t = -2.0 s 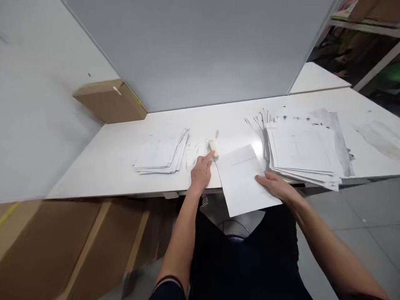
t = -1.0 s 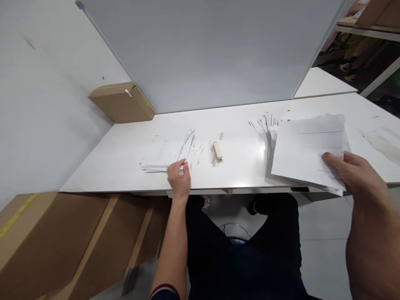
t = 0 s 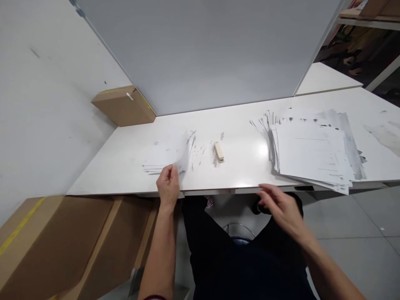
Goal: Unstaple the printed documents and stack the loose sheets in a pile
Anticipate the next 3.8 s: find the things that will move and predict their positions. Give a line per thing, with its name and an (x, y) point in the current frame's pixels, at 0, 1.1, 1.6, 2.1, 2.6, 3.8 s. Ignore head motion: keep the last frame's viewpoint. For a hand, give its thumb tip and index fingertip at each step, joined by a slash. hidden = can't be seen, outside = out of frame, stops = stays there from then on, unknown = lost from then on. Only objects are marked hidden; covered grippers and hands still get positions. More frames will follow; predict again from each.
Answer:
printed text document set: (174, 152) (218, 169) (222, 172) (224, 185) (225, 182) (226, 163)
left hand: (175, 170)/(177, 168) (227, 175)/(228, 173) (216, 177)/(219, 179) (204, 181)/(205, 184) (208, 179)/(201, 173) (205, 173)/(191, 161)
right hand: (263, 193)/(259, 186) (227, 194)/(227, 173) (238, 181)/(232, 177) (244, 182)/(237, 183) (243, 184)/(238, 180) (255, 157)/(245, 161)

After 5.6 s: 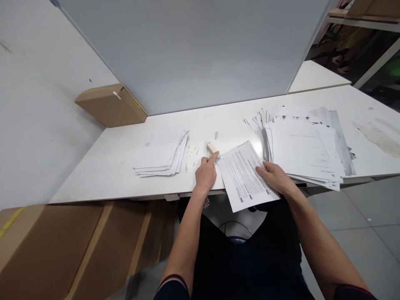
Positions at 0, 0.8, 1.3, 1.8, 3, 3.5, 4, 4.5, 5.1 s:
printed text document set: hidden (283, 166) (299, 148) (298, 145) (305, 141) stops
printed text document set: (159, 152) (159, 152) (159, 152) (159, 152) (195, 157) (209, 159) (209, 165) (201, 170) (213, 172)
left hand: (214, 164)/(217, 153) (211, 166)/(215, 154) (212, 166)/(213, 155) (209, 168)/(211, 158) (197, 187)/(201, 186) (218, 171)/(216, 170) (217, 171)/(217, 170) (170, 177)/(176, 170) (200, 173)/(192, 164)

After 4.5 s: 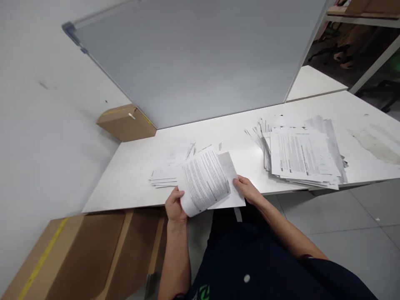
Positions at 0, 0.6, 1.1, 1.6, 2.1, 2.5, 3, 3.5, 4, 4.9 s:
printed text document set: (209, 181) (219, 182) (219, 178) (218, 172) (217, 174) (224, 181) (243, 166) (246, 183) (242, 176) (297, 155)
left hand: (184, 191)/(188, 184) (207, 184)/(200, 175) (205, 180)/(202, 171) (207, 179)/(204, 172) (206, 179)/(202, 174) (215, 187)/(210, 177) (212, 177)/(214, 168) (214, 163)/(218, 157) (210, 167)/(218, 158) (177, 173)/(171, 168)
right hand: (233, 180)/(227, 179) (232, 186)/(227, 178) (233, 176)/(230, 170) (234, 173)/(230, 167) (240, 170)/(234, 169) (249, 174)/(241, 176) (258, 163)/(255, 166) (255, 178)/(253, 178) (249, 173)/(248, 173) (310, 153)/(328, 146)

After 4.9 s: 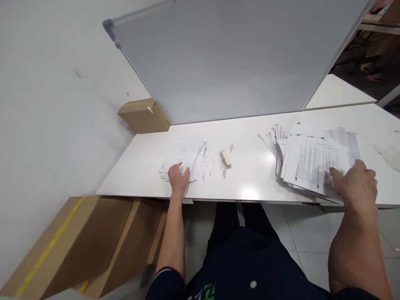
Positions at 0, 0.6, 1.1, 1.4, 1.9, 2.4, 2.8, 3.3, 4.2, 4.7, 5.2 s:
printed text document set: (183, 157) (181, 157) (203, 171) (209, 176) (212, 180) (218, 188) (222, 196) (228, 205) (223, 172) (227, 179) (228, 176)
left hand: (187, 169)/(182, 164) (183, 170)/(186, 174) (216, 185)/(215, 188) (220, 187)/(219, 191) (190, 192)/(188, 197) (197, 208)/(195, 205) (204, 215)/(204, 214) (211, 224)/(210, 224) (211, 191)/(207, 183) (211, 181)/(210, 175) (211, 184)/(211, 179)
right hand: (330, 165)/(351, 161) (248, 190)/(244, 180) (226, 187)/(223, 180) (227, 182)/(221, 184) (229, 190)/(226, 192) (235, 193)/(229, 192) (244, 200)/(238, 200) (244, 205)/(243, 212) (245, 187)/(244, 188) (242, 179)/(237, 172) (243, 181)/(239, 178)

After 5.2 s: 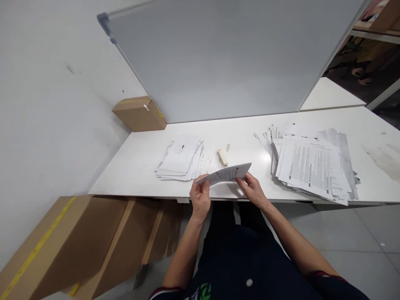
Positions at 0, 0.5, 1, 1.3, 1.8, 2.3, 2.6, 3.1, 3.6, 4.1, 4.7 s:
printed text document set: (225, 175) (245, 196) (247, 187) (247, 185) (252, 189) (284, 170) (304, 158) (300, 157) stops
printed form sheet set: (178, 156) (178, 156) (178, 156) (178, 156) (178, 156) (178, 156) (178, 156) (179, 155) (203, 177) (232, 186) (233, 184)
left hand: (208, 183)/(208, 178) (230, 195)/(226, 184) (222, 174)/(222, 163) (221, 173)/(225, 162) (220, 173)/(221, 162) (187, 173)/(182, 166) (186, 172)/(184, 168) (181, 169)/(182, 171) (215, 199)/(217, 201) (190, 174)/(187, 172) (180, 170)/(183, 174)
right hand: (239, 181)/(236, 178) (259, 192)/(263, 197) (261, 185)/(263, 191) (259, 183)/(261, 188) (266, 187)/(269, 193) unknown

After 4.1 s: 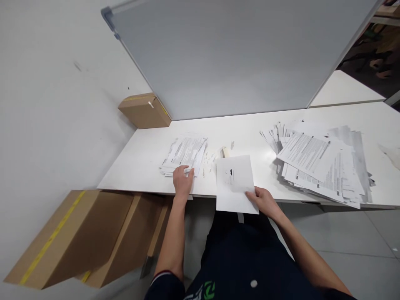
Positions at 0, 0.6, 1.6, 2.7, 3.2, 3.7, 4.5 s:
printed form sheet set: (236, 183) (236, 182) (236, 188) (230, 170) (232, 179) (233, 179) (251, 182)
left hand: (193, 171)/(190, 168) (183, 166)/(186, 170) (224, 192)/(220, 185) (216, 175)/(217, 172) (219, 185)/(216, 174) (217, 180)/(220, 178) (222, 169)/(223, 160)
right hand: (247, 192)/(246, 196) (248, 190)/(245, 192) (251, 196)/(246, 192) (248, 177)/(244, 173) (271, 179)/(259, 181) (264, 179)/(258, 184) (262, 185)/(259, 189)

